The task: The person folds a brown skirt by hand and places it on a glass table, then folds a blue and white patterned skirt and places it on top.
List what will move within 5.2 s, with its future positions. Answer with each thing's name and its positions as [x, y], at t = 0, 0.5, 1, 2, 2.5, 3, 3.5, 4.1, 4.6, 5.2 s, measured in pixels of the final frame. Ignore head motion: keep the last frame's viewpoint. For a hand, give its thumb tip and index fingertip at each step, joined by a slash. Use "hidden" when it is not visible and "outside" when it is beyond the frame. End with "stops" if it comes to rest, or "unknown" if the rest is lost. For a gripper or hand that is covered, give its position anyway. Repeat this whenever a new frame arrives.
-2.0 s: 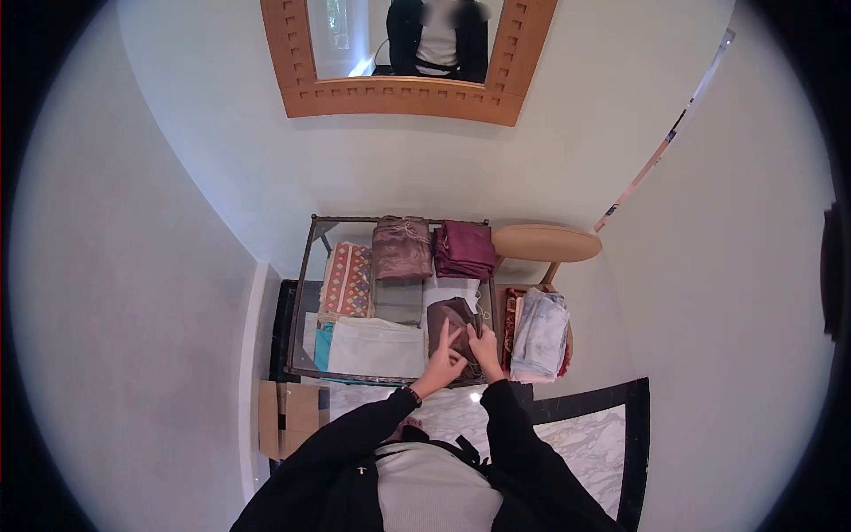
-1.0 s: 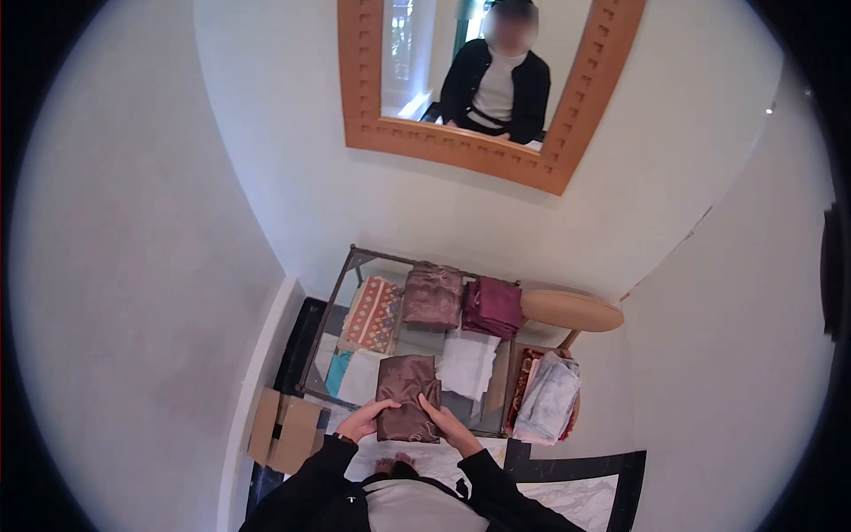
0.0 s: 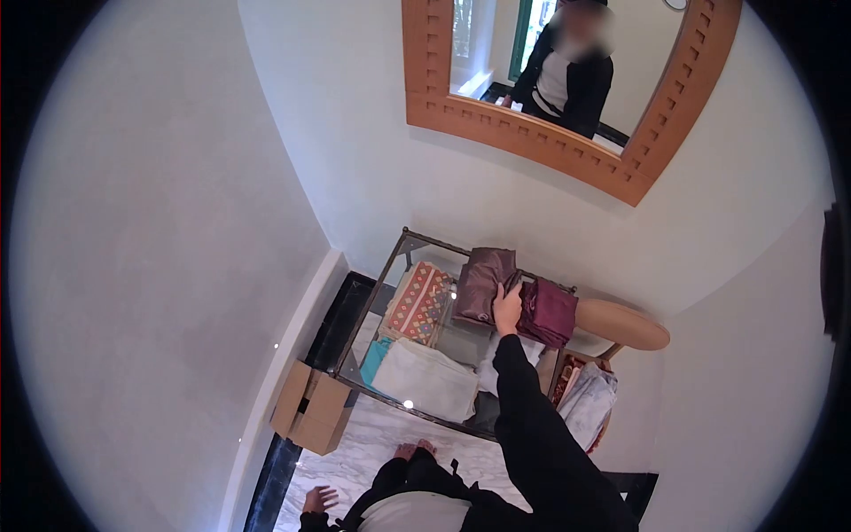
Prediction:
folded brown satin skirt: [485, 283] [487, 282] [487, 285] [477, 306] [564, 283] [573, 306] [561, 312] [559, 297] [525, 376] [456, 463]
folded burgundy satin garment: [548, 313] [548, 313] [548, 313] [548, 313] [548, 313] [548, 313] [548, 313] [531, 308] [483, 390] [461, 486]
left hand: [320, 486]/[329, 485] [328, 495]/[334, 496] [326, 498]/[335, 500] [317, 493]/[325, 496] [322, 492]/[329, 495] [327, 497]/[331, 498] [327, 489]/[335, 492] [327, 494]/[332, 495] [322, 496]/[331, 498] [372, 478]/[368, 476]
right hand: [501, 286]/[518, 281] [469, 296]/[482, 277] [501, 301]/[519, 311] [481, 318]/[479, 318] [559, 296]/[560, 289] [565, 309]/[571, 314] [525, 338]/[549, 315] [542, 301]/[553, 321] [528, 393]/[519, 394] [464, 472]/[457, 473]

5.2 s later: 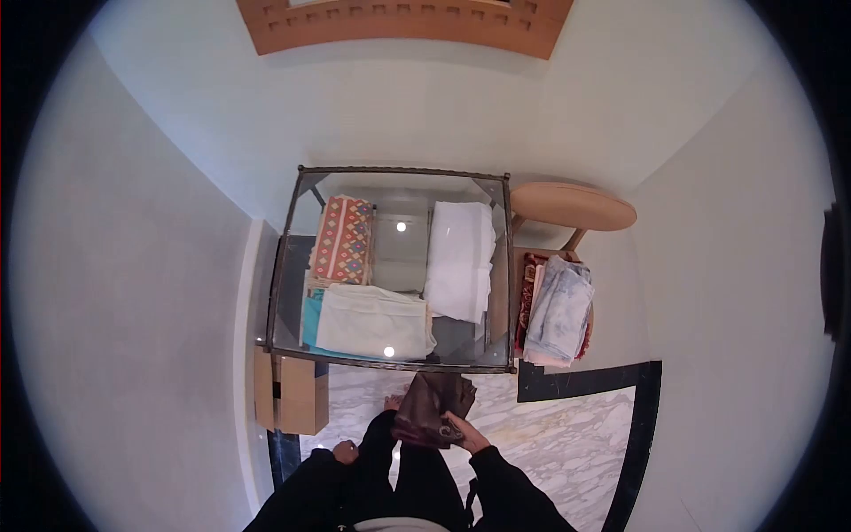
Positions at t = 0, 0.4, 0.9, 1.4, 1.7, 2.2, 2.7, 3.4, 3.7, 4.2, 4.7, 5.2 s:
folded brown satin skirt: [433, 407] [450, 357] [465, 349] [465, 351] [465, 347] [461, 339] [464, 340] [466, 337] [469, 336] [479, 345] stops
folded burgundy satin garment: [445, 432] [442, 390] [438, 343] [430, 338] [425, 334] hidden hidden hidden hidden hidden hidden hidden
blue and white patterned skirt: [561, 309] [561, 309] [561, 309] [561, 309] [561, 309] [561, 309] [561, 309] [561, 309] [559, 305] [587, 305] [570, 421] [492, 446]
left hand: [358, 446]/[355, 445] [413, 409]/[414, 399] [423, 364]/[419, 343] [395, 353]/[393, 319] [384, 334]/[401, 317] [385, 347]/[396, 322] [435, 366]/[443, 342] [479, 357]/[492, 342] [478, 359]/[494, 339] [430, 428]/[438, 404] [459, 412]/[474, 400] [383, 420]/[389, 418]
right hand: [445, 415]/[439, 417] [451, 380]/[447, 374] [456, 381]/[459, 373] [467, 372]/[459, 367] [467, 368]/[458, 363] [436, 359]/[448, 352] [454, 352]/[444, 346] [534, 392]/[551, 388] [544, 330]/[562, 322] [612, 329]/[619, 322] [620, 432]/[625, 407] [597, 442]/[590, 413]

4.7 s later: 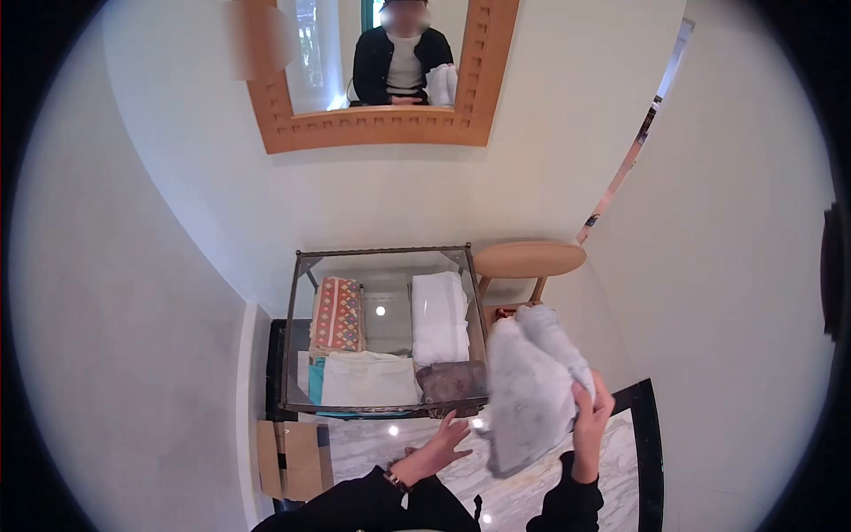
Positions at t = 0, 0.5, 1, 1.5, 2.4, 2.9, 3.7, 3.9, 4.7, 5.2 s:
blue and white patterned skirt: [535, 386] [484, 423] [403, 384] [400, 392] [407, 392] [422, 415] [432, 431] [442, 433] [534, 466] [521, 493]
left hand: [456, 423]/[468, 417] [397, 426]/[401, 429] [356, 387]/[360, 380] [386, 419]/[382, 407] [394, 412]/[392, 400] [426, 428]/[434, 407] [429, 417]/[444, 405] [414, 392]/[419, 374] [341, 405]/[340, 394] [270, 453]/[274, 448]
right hand: [577, 386]/[576, 369] [562, 398]/[553, 383] [486, 379]/[485, 366] [413, 435]/[412, 418] [465, 399]/[455, 395] [429, 438]/[434, 419] [454, 451]/[447, 439] [484, 451]/[478, 437] [706, 442]/[733, 418] [779, 381]/[774, 356]

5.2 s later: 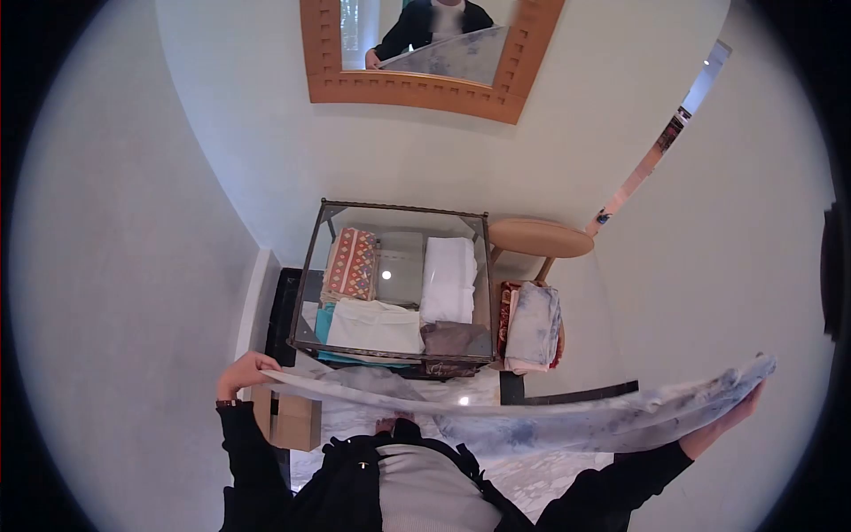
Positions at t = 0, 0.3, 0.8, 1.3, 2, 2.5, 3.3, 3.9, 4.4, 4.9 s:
blue and white patterned skirt: [519, 423] [450, 404] [382, 397] [364, 381] [428, 363] [438, 369] [420, 336] [520, 357] [498, 371] [456, 368]
left hand: [274, 381]/[279, 376] [198, 340]/[200, 333] [159, 358]/[158, 356] [127, 338]/[130, 334] [127, 337]/[129, 319] [100, 310]/[104, 314] [143, 300]/[142, 295] [371, 411]/[391, 397] [514, 321]/[500, 310] [477, 287]/[468, 291]
right hand: [761, 375]/[758, 351] [763, 352]/[767, 333] [727, 290]/[724, 276] [706, 270]/[704, 256] [692, 271]/[686, 262] [690, 307]/[683, 304] [633, 235]/[625, 237] [599, 213]/[587, 217] [522, 284]/[503, 279] [493, 310]/[475, 291]

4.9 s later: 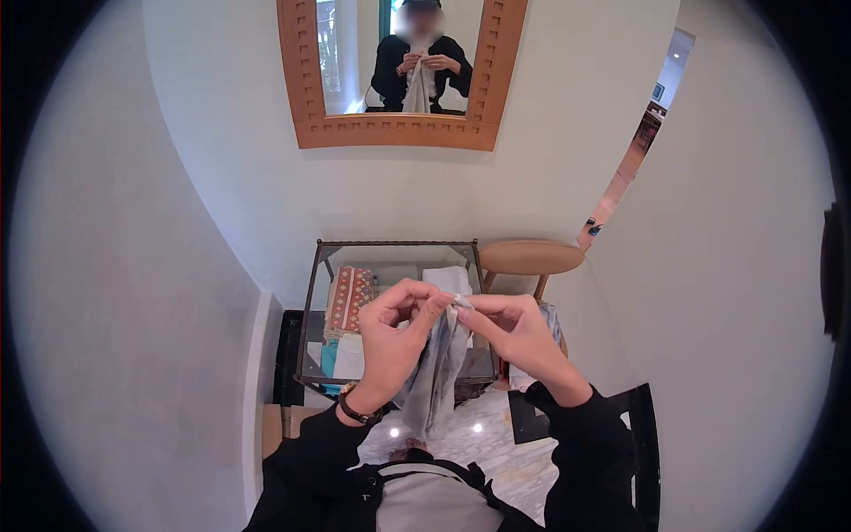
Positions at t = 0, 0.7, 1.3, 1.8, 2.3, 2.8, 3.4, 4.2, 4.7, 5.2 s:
blue and white patterned skirt: [436, 370] [445, 336] [457, 346] [486, 342] [468, 361] [519, 376] [454, 322] [364, 267] [318, 270] [344, 316]
left hand: [446, 296]/[440, 302] [437, 391]/[433, 374] [429, 396]/[422, 378] [417, 459]/[405, 435] [334, 410]/[321, 406] [494, 447]/[485, 442] [317, 339]/[307, 335] [85, 148]/[90, 112] [65, 186]/[67, 179] [115, 359]/[123, 334]
right hand: [462, 315]/[448, 301] [488, 293]/[479, 275] [498, 295]/[490, 274] [570, 247]/[563, 229] [652, 229]/[644, 218] [650, 222]/[645, 208] [661, 223]/[655, 212] [642, 80]/[635, 66] [568, 62]/[545, 59] [523, 86]/[508, 89]

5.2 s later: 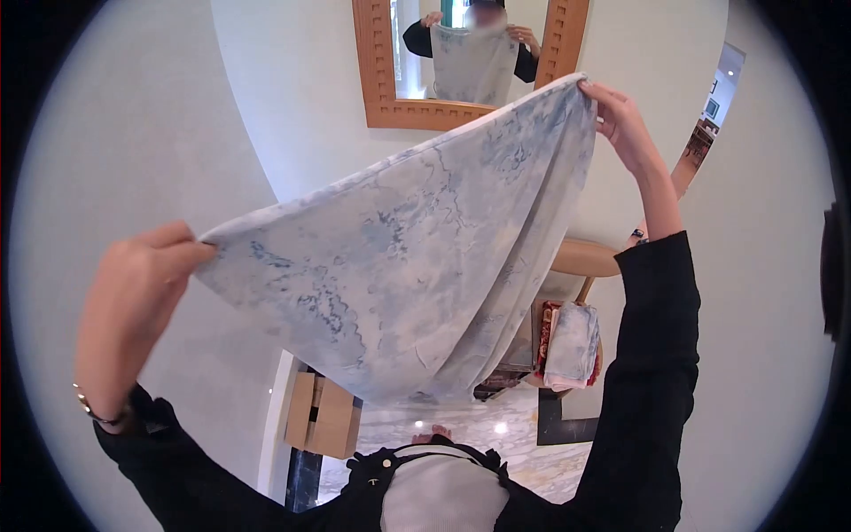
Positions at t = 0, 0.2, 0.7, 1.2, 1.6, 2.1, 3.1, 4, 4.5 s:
blue and white patterned skirt: [423, 259] [434, 258] [534, 264] [515, 264] [486, 320] [480, 340] [568, 358] [523, 304] [341, 255]
left hand: [182, 277]/[198, 254] [226, 263]/[233, 245] [442, 467]/[473, 467] [447, 411]/[487, 420] [498, 272]/[522, 251] [517, 282]/[530, 255] [493, 429]/[464, 389] [406, 296]/[404, 268] [224, 211]/[214, 187]
right hand: [586, 85]/[572, 87] [591, 93]/[577, 97] [593, 103]/[581, 102] [584, 130]/[576, 143] [530, 196]/[521, 211] [532, 263]/[511, 255] [625, 316]/[621, 292] [626, 250]/[618, 229] [400, 139]/[394, 131]

